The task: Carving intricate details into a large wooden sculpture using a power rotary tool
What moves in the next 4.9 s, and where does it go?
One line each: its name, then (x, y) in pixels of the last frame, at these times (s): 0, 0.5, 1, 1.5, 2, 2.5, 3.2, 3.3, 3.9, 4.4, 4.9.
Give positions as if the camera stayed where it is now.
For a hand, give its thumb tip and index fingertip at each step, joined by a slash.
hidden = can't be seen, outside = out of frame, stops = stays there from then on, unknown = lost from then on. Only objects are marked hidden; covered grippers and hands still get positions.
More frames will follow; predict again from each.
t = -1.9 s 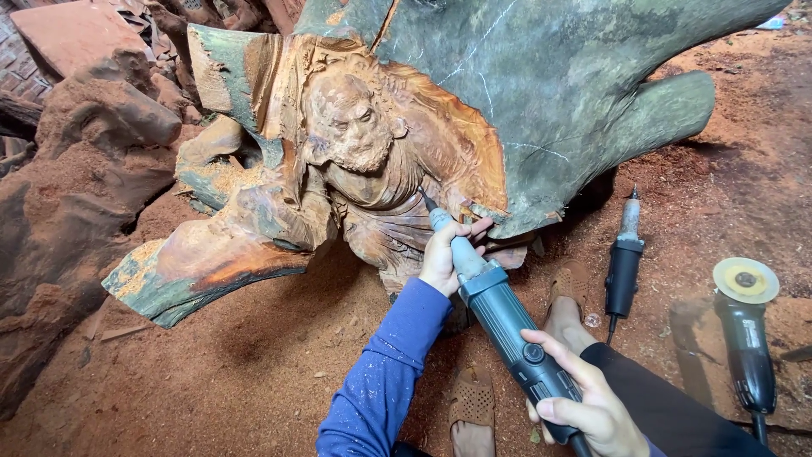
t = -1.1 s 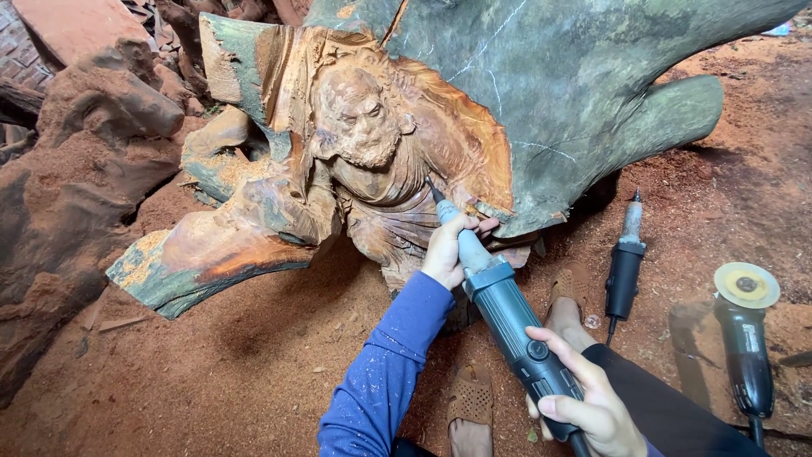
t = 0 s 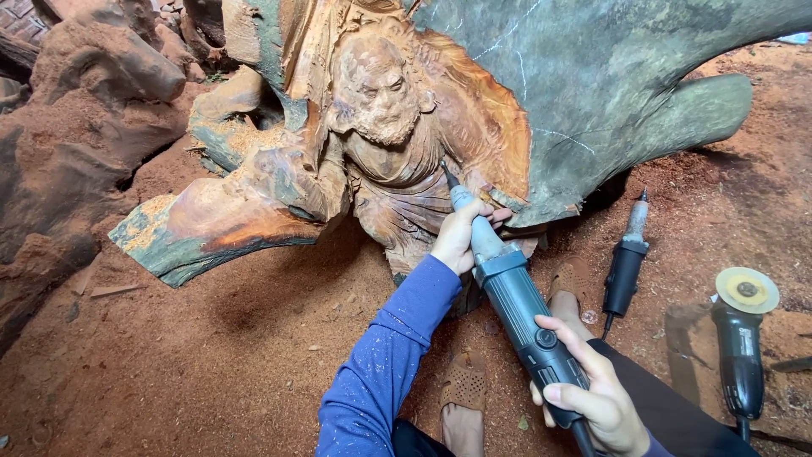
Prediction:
large teal rotary die grinder: (516, 300) (516, 298) (517, 298) (514, 294) (514, 293) (518, 284) (513, 278) (511, 277) (511, 276) (517, 284) (580, 330)
left hand: (482, 212)/(492, 208) (483, 210)/(490, 206) (484, 210)/(494, 208) (483, 199)/(490, 195) (484, 200)/(491, 193) (485, 188)/(490, 183) (479, 182)/(486, 180) (478, 181)/(485, 178) (477, 179)/(485, 174) (483, 189)/(495, 180) (529, 223)/(544, 217)
right hand: (558, 394)/(535, 318) (561, 394)/(536, 318) (559, 393)/(537, 318) (555, 393)/(536, 315) (555, 391)/(537, 314) (555, 390)/(537, 318) (546, 383)/(530, 314) (547, 382)/(530, 313) (546, 380)/(530, 310) (553, 389)/(537, 316) outside/(630, 354)

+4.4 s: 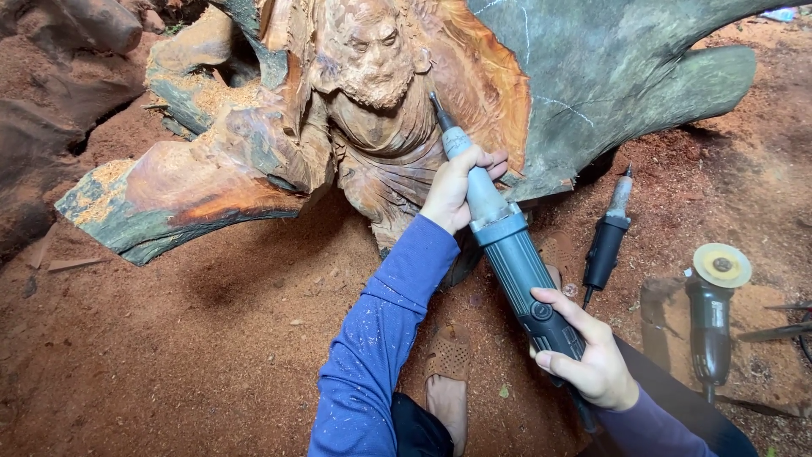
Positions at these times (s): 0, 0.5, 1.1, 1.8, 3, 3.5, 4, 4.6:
large teal rotary die grinder: (514, 260) (576, 306) (599, 310) (532, 355) (495, 271) (498, 275) stops
left hand: (482, 161)/(492, 153) (530, 197)/(544, 191) (528, 204)/(543, 199) (478, 245)/(475, 253) (470, 179)/(482, 177) (474, 183)/(485, 178) stops
right hand: (548, 365)/(534, 293) (631, 438)/(624, 329) (674, 420)/(647, 320) outside/(560, 351) (516, 380)/(515, 290) (519, 382)/(518, 294) (513, 384)/(515, 299) (516, 384)/(520, 303)

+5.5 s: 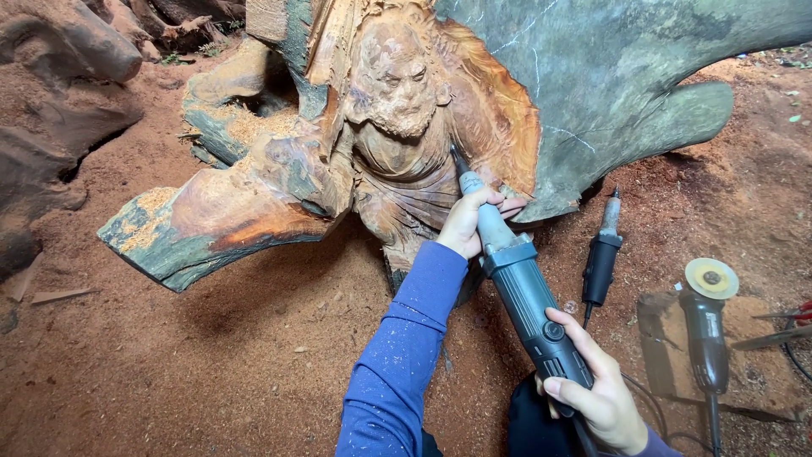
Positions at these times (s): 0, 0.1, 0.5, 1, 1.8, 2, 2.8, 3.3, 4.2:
large teal rotary die grinder: (521, 289) (522, 290) (528, 302) (534, 313) (566, 279) (560, 271) (552, 268) (549, 283) (509, 298)
left hand: (493, 201)/(501, 194) (493, 201)/(502, 195) (509, 197)/(514, 193) (510, 215)/(508, 210) (528, 199)/(533, 193) (525, 193)/(530, 185) (515, 192)/(518, 184) (515, 206)/(520, 199) (495, 210)/(514, 201)
right hand: (555, 388)/(549, 311) (554, 388)/(550, 311) (550, 410)/(550, 335) unknown

